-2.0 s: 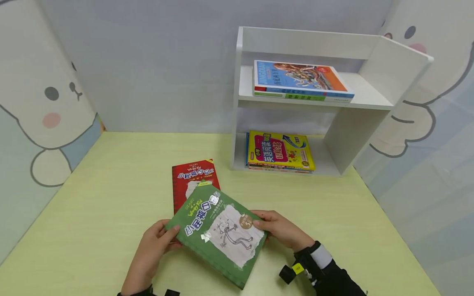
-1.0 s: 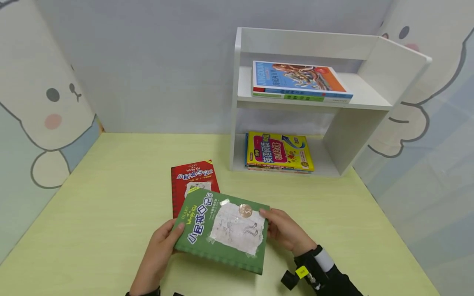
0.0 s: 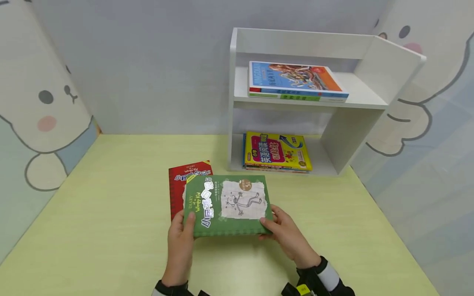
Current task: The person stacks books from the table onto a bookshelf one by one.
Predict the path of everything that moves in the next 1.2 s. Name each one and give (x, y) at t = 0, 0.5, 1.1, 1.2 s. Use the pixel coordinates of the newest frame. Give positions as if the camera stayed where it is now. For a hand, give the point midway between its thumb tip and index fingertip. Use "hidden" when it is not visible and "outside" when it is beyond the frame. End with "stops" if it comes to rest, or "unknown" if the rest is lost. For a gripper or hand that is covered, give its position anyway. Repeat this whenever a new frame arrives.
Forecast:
green Diary of a Wimpy Kid book: (227, 204) (240, 194) (272, 152) hidden
left hand: (198, 209) (207, 195) (236, 154) unknown
right hand: (265, 209) (280, 202) (317, 166) unknown

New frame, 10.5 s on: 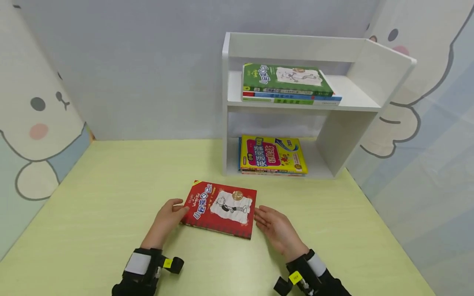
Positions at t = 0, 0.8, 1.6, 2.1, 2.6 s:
red Diary of a Wimpy Kid book: (221, 208) (225, 215) (227, 217) (234, 207) hidden
left hand: (190, 204) (194, 218) (199, 215) (205, 204) unknown

